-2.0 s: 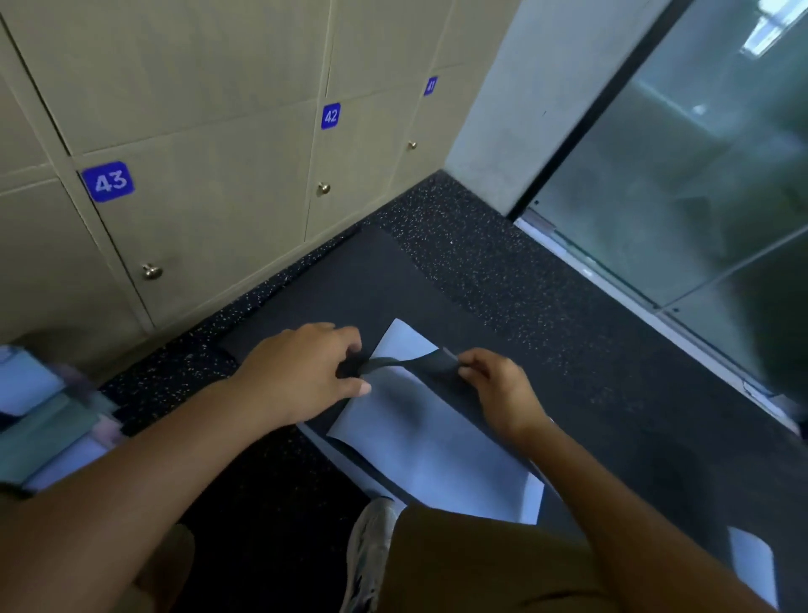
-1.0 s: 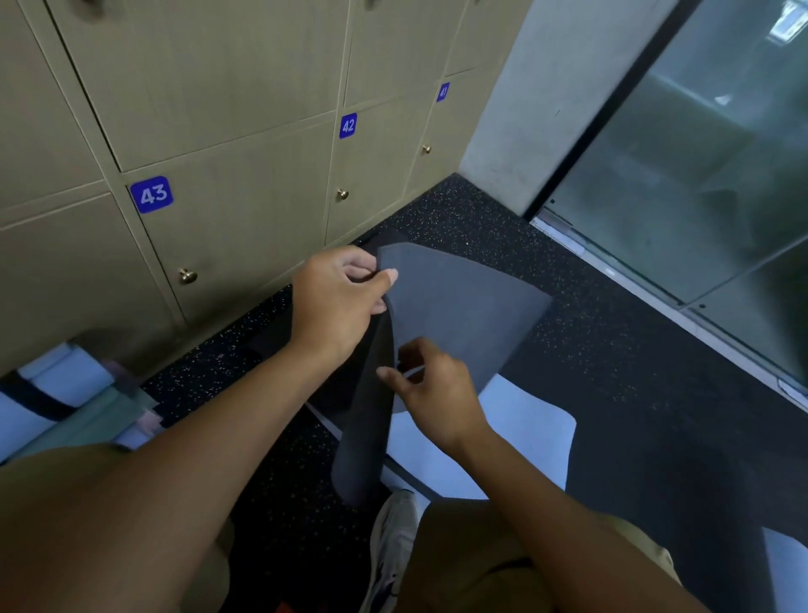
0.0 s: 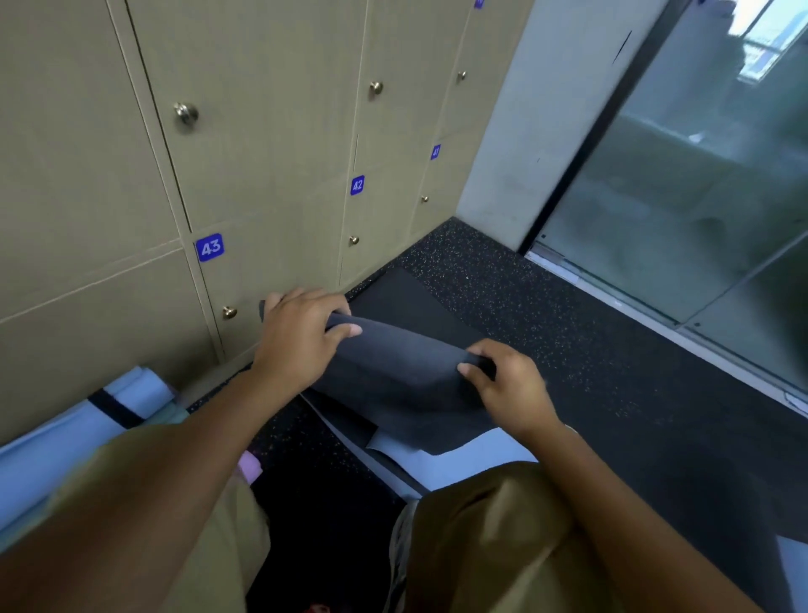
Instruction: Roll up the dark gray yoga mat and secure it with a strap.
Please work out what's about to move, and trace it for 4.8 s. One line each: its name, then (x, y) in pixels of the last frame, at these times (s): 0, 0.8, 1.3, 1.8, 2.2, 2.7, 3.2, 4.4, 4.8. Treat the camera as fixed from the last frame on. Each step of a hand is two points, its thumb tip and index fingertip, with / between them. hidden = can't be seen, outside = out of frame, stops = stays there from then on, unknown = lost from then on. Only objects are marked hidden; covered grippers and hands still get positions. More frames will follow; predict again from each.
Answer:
dark gray yoga mat: (398, 373) outside hidden hidden hidden hidden hidden outside outside
left hand: (358, 325)/(346, 326) outside unknown
right hand: (464, 366)/(466, 364) outside unknown

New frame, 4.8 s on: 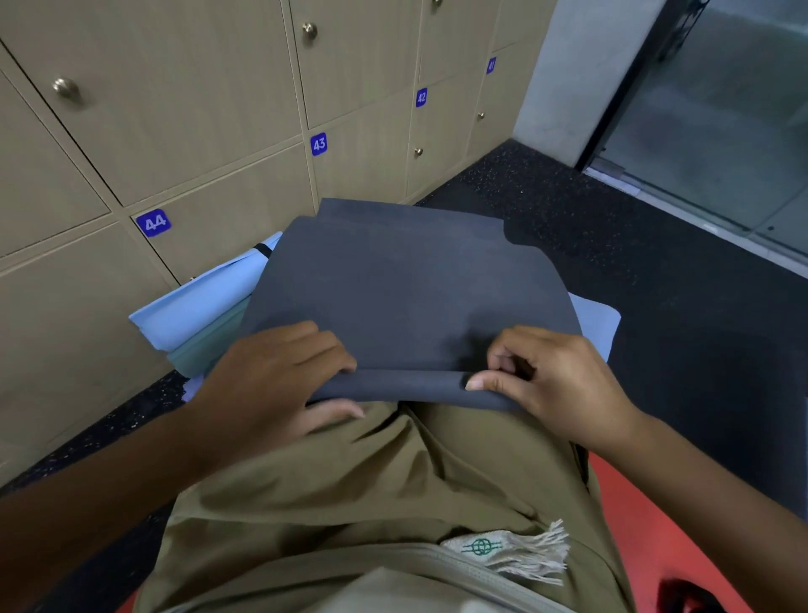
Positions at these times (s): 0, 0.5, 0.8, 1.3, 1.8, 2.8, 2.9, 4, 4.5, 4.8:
dark gray yoga mat: (410, 310) (417, 303) (420, 289) (420, 276) (419, 266) (417, 244) (416, 242) (434, 225) (433, 220) (432, 213)
left hand: (364, 401)/(340, 373) (363, 345)/(347, 356) (369, 341)/(362, 327) (374, 313)/(358, 324) (375, 290)/(382, 292) (388, 268)/(389, 262) (388, 262)/(387, 261) (411, 233)/(407, 230) (417, 251)/(404, 241) (414, 223)/(401, 236)
right hand: (469, 378)/(506, 374) (472, 376)/(506, 358) (481, 342)/(504, 345) (474, 308)/(495, 320) (468, 311)/(481, 311) (461, 288)/(471, 288) (460, 278)/(469, 287) (478, 258)/(481, 251) (482, 226)/(477, 244) (475, 240)/(481, 231)

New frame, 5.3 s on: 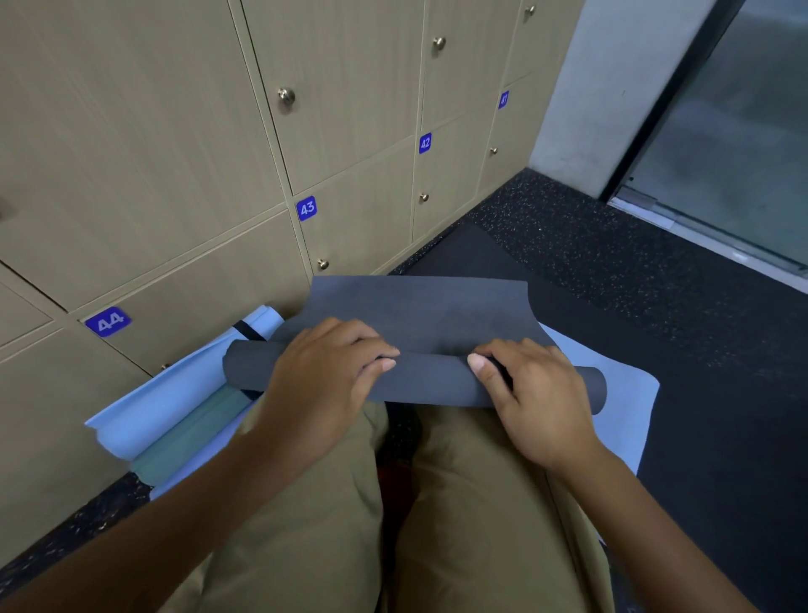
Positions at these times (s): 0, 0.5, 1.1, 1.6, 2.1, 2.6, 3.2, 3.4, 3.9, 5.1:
dark gray yoga mat: (419, 351) (418, 344) (417, 333) (432, 326) (437, 362) (402, 584) outside outside (389, 601) (413, 518)
left hand: (386, 357)/(392, 353) (410, 381)/(388, 335) (403, 346)/(371, 323) (412, 361)/(377, 305) (412, 417)/(365, 337) outside/(321, 575) outside outside outside/(365, 570) (390, 572)/(377, 469)
right hand: (483, 352)/(478, 366) (473, 341)/(483, 338) (465, 316)/(486, 337) (458, 354)/(493, 319) (478, 415)/(516, 350) outside/(509, 575) outside outside outside/(473, 596) (487, 530)/(492, 490)

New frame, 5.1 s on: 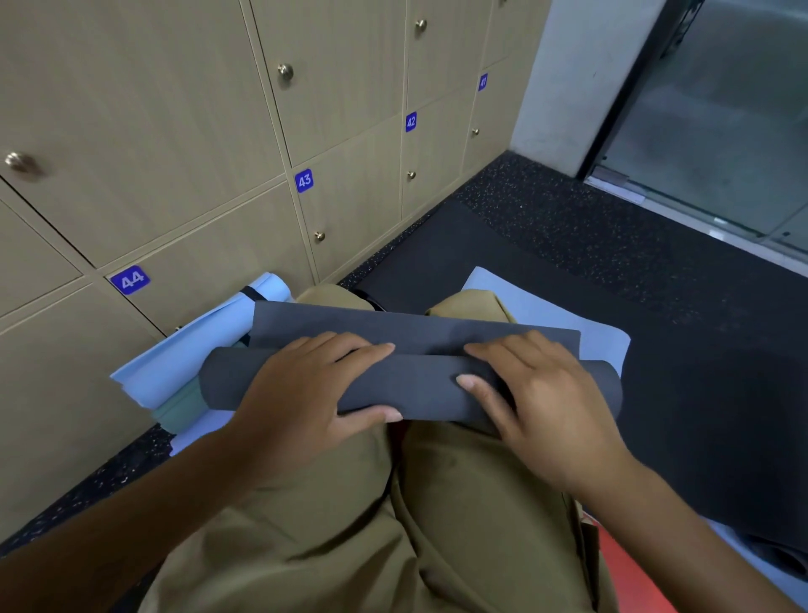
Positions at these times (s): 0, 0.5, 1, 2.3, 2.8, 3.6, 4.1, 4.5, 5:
dark gray yoga mat: (414, 375) (412, 358) (419, 338) (473, 256) (448, 276) (482, 299) (536, 342) (521, 357) (530, 366)
left hand: (399, 407)/(384, 350) (398, 369)/(401, 332) (432, 384)/(422, 314) (474, 300)/(466, 255) (498, 297)/(457, 242) (525, 311)/(496, 256) (609, 383)/(580, 326) (637, 422)/(607, 349) (643, 430)/(616, 360)
right hand: (469, 372)/(474, 357) (467, 365)/(470, 340) (480, 317)/(484, 317) (591, 154)/(622, 114) (452, 166)/(479, 79) (548, 217)/(545, 148) (694, 365)/(713, 285) (755, 545)/(753, 495) outside

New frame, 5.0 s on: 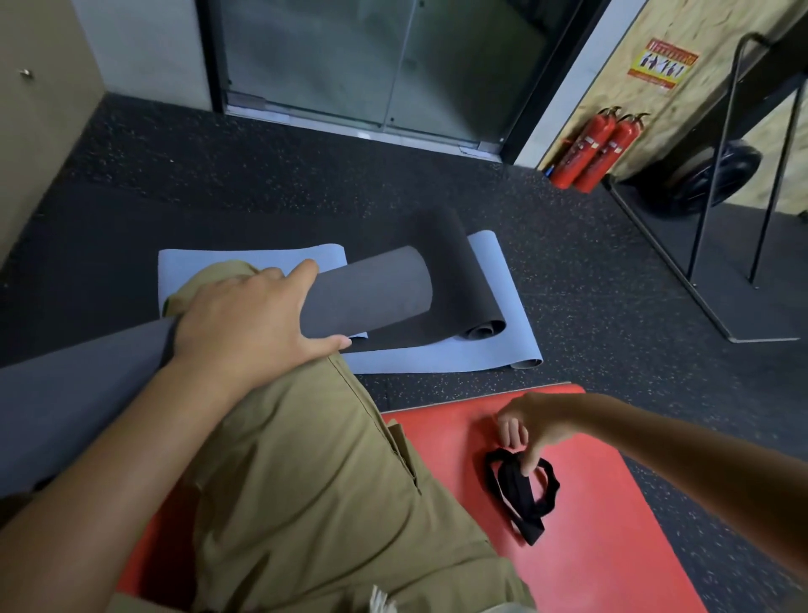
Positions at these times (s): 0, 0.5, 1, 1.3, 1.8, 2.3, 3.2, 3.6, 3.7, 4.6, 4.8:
dark gray yoga mat: (227, 348) (221, 349) (219, 350) (220, 348) (216, 358) (207, 358) (213, 350) (207, 351) (205, 351) (161, 300) (28, 274)
black loop strap: (530, 484) (530, 464) (465, 373) (456, 345) (440, 289) (396, 253) (348, 249) (315, 255) (308, 257) (243, 219) (161, 184)
left hand: (352, 337)/(302, 290) (348, 333)/(297, 286) (345, 331)/(294, 286) (347, 331)/(295, 284) (348, 332)/(299, 286) (348, 328)/(301, 282) (335, 299)/(281, 270) (335, 303)/(272, 279) (337, 304)/(269, 280) (268, 269)/(206, 227) (185, 238)/(102, 186)
right hand: (527, 476)/(511, 449) (520, 453)/(523, 451) (473, 358)/(466, 371) (458, 348)/(438, 320) (438, 302)/(419, 276) (384, 287)/(378, 232) (351, 246)/(386, 223) (313, 234)/(360, 228) (305, 242)/(331, 239) (278, 172)/(295, 170) (208, 144)/(232, 139)

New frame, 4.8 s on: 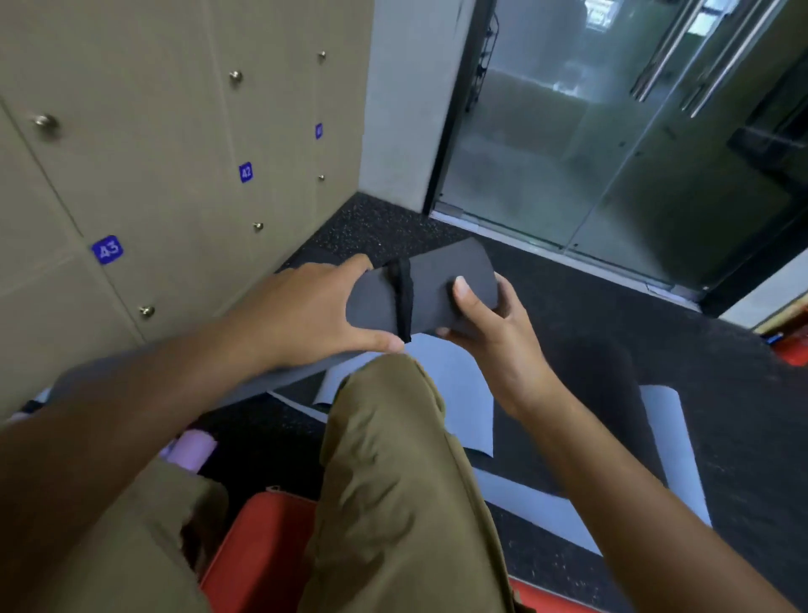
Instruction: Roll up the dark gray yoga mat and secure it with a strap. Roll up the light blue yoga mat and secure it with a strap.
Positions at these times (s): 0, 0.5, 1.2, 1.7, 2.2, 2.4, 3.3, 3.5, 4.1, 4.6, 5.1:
dark gray yoga mat: (290, 331) (133, 297) outside (2, 485) hidden hidden (174, 440) (174, 440) (174, 440) (174, 440) hidden
black loop strap: (403, 298) (204, 272) (24, 391) (22, 475) hidden hidden (189, 442) (189, 442) (189, 442) (189, 442) hidden
light blue folded yoga mat: (448, 386) (448, 386) (448, 386) (448, 386) (448, 386) (448, 386) (448, 386) (448, 386) (448, 386) (355, 317) (350, 309)
left hand: (407, 348)/(365, 291) (195, 319)/(161, 265) (25, 419)/outside (41, 486)/outside (32, 430)/outside (48, 389)/(23, 383) (236, 316)/(224, 313) (245, 315)/(234, 312) (253, 324)/(243, 322) (259, 319)/(249, 320) (285, 307)/(275, 302)
right hand: (451, 281)/(460, 271) (335, 295)/(329, 294) (237, 340)/(234, 338) (230, 341)/(230, 342) (228, 337)/(229, 337) (236, 331)/(238, 333) (325, 355)/(331, 350) (321, 373)/(325, 361) (313, 405)/(319, 376) (324, 377)/(328, 377) (341, 321)/(345, 314)

